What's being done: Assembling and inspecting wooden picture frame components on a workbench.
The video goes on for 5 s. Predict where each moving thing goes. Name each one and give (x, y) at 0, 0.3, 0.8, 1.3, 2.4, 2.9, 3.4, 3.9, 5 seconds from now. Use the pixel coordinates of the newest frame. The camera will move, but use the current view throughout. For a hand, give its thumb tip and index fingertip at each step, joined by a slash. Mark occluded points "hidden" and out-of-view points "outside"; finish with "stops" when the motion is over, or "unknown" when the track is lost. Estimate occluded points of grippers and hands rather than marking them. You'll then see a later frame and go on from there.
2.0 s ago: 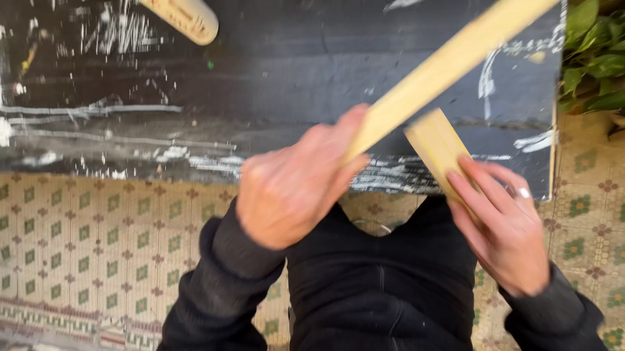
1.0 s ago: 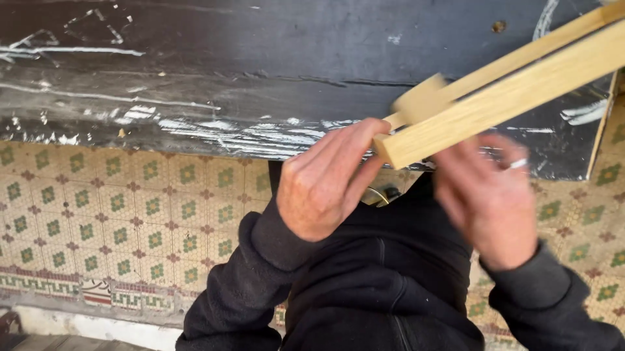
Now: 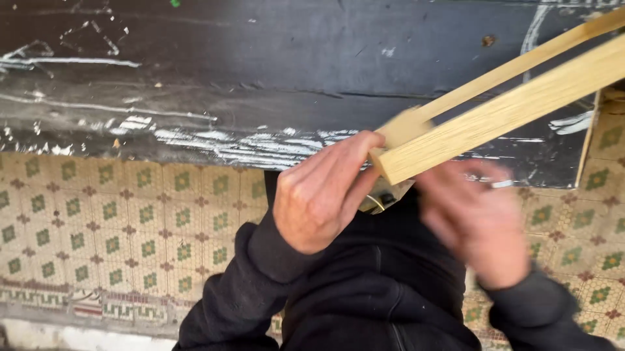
rectangular wooden picture frame: (503, 102) (505, 103) (510, 100) (511, 95) (532, 79) (516, 83) (508, 93) (501, 89) (480, 96)
wooden sanding block: (430, 161) (443, 157) (420, 170) (400, 159) (441, 138) (472, 101) (552, 75) (565, 70) (508, 86)
left hand: (372, 161)/(368, 126) (374, 164)/(370, 128) (368, 164)/(368, 129) (365, 171)/(367, 135) (365, 160)/(363, 126) (367, 163)/(358, 131) (352, 166)/(355, 151) (351, 165)/(352, 151) (390, 143)/(383, 119)
right hand: (432, 208)/(420, 169) (444, 198)/(435, 161) (424, 217)/(411, 176) (403, 207)/(393, 174) (444, 181)/(438, 148) (473, 156)/(475, 132) (539, 117)/(543, 84) (558, 111)/(560, 71) (501, 138)/(512, 103)

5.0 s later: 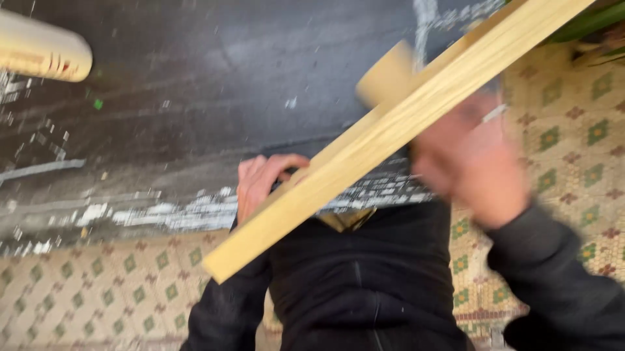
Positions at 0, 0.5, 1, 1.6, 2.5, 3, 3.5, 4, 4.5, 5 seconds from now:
rectangular wooden picture frame: (386, 132) (385, 138) (385, 133) (377, 138) (410, 138) (307, 82) (298, 78) (292, 74) (304, 76) (299, 80)
wooden sanding block: (415, 112) (454, 85) (457, 93) (430, 101) (396, 150) (459, 87) (469, 86) (443, 83) (473, 87) (422, 121)
left hand: (313, 193)/(302, 171) (310, 193)/(301, 172) (304, 192)/(295, 171) (306, 194)/(298, 175) (306, 201)/(295, 173) (273, 207)/(262, 184) (269, 205)/(263, 184) (268, 204)/(263, 187) (273, 206)/(269, 192) (272, 198)/(267, 183)
right hand: (423, 161)/(421, 129) (456, 124)/(448, 90) (460, 134)/(452, 94) (437, 153)/(444, 138) (403, 199)/(390, 161) (458, 134)/(451, 92) (474, 125)/(464, 87) (451, 130)/(436, 88) (477, 131)/(467, 88) (443, 171)/(414, 133)

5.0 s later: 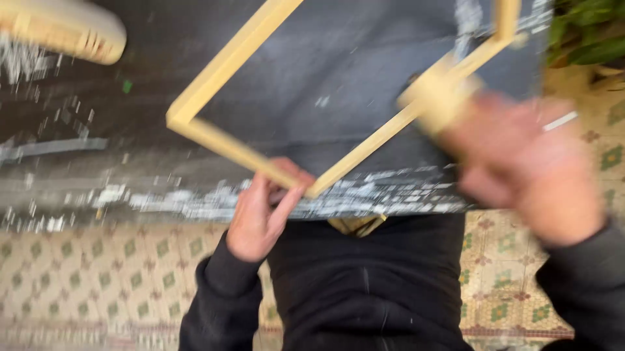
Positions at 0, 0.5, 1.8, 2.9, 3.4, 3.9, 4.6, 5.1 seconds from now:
rectangular wooden picture frame: (337, 68) (336, 79) (344, 118) (345, 121) (343, 108) (364, 93) (209, 155) outside
wooden sanding block: (459, 117) (387, 163) (376, 187) (375, 210) (369, 207) (407, 207) (484, 205) (401, 197)
left hand: (299, 184)/(294, 169) (296, 185)/(290, 166) (302, 186)/(291, 160) (304, 184)/(293, 152) (300, 187)/(290, 149) (313, 192)/(305, 162) unknown
right hand: (475, 169)/(451, 128) (397, 209)/(383, 173) (386, 230)/(365, 195) (364, 236)/(354, 202) (379, 238)/(365, 206) unknown

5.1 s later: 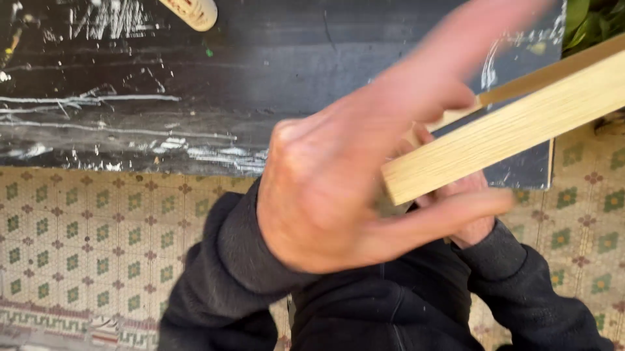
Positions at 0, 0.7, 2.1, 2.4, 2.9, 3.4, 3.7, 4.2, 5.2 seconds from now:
rectangular wooden picture frame: (508, 122) (429, 85) (369, 64) (384, 82) (433, 98) (459, 114) (454, 118) (459, 119) (422, 106)
wooden sanding block: (430, 161) (423, 180) (552, 175) (573, 164) (596, 152) (550, 169) (544, 179) (540, 179) (536, 140)
left hand: (450, 188)/(446, 72) (357, 153)/(347, 125) (348, 132)/(351, 122) (374, 164)/(373, 158) (457, 188)/(472, 171) (500, 196)/(517, 178) (495, 193)/(513, 175) (512, 187)/(537, 147) (493, 190)/(515, 133)
right hand: (409, 179)/(409, 140) (413, 183)/(412, 149) (552, 189)/(580, 144) unknown

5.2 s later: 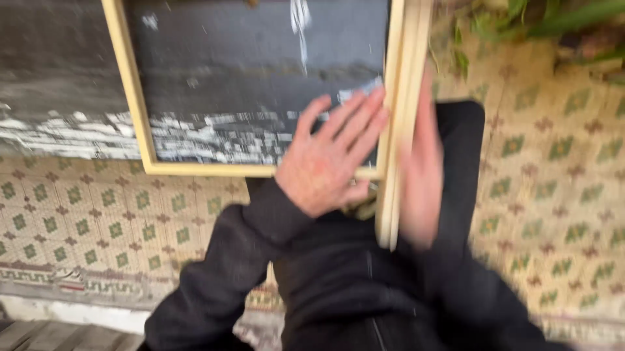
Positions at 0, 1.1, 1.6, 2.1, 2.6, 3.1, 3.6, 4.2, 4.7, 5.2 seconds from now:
rectangular wooden picture frame: (259, 73) (268, 96) (261, 83) (271, 90) (267, 93) (262, 93) (269, 93) (265, 100) (259, 101) (255, 97)
wooden sanding block: (402, 127) (408, 45) (391, 170) (412, 98) (409, 54) (394, 154) (402, 122) (411, 93) (393, 189) (404, 31)
left hand: (368, 187)/(384, 114) (368, 186)/(381, 120) (364, 184)/(379, 114) (364, 187)/(381, 121) (375, 191)/(384, 124) (368, 194)/(377, 122) (360, 192)/(376, 122) (365, 198)/(382, 126) (365, 189)/(375, 119) (360, 193)/(375, 123)
right hand: (400, 146)/(420, 90) (410, 47)/outside (392, 136)/(419, 75) (411, 81)/(430, 31) (424, 34)/(433, 9) (387, 131)/(420, 75) (394, 103)/(423, 53) (399, 102)/(425, 51) (390, 162)/(412, 107) (403, 40)/outside

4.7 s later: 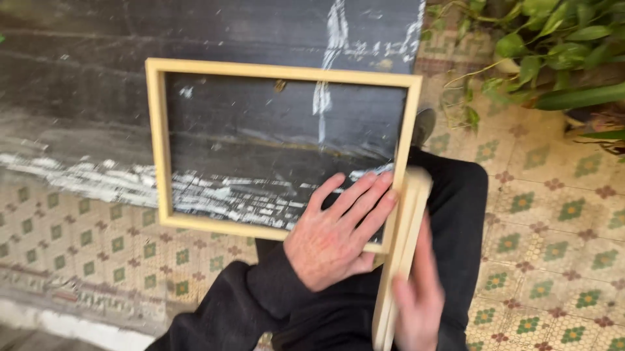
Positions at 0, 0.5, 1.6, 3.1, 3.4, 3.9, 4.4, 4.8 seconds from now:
rectangular wooden picture frame: (281, 154) (278, 150) (301, 133) (312, 141) (305, 161) (334, 130) stops
wooden sanding block: (400, 258) (424, 108) (466, 205) (467, 231) (466, 231) (438, 251) (415, 248) (409, 240)
left hand: (374, 246)/(390, 185) (369, 249)/(389, 187) (369, 237)/(384, 189) (302, 83)/(312, 58) (291, 93)/(289, 81) (257, 102)/(243, 95) (253, 75)/(246, 69) (382, 247)/(396, 180)
right hand: (400, 232)/(426, 180) (422, 119)/(439, 76) (470, 213)/(481, 185) (472, 238)/(484, 200) (471, 237)/(483, 199) (444, 261)/(460, 217) (414, 257)/(431, 215) (407, 251)/(427, 211)

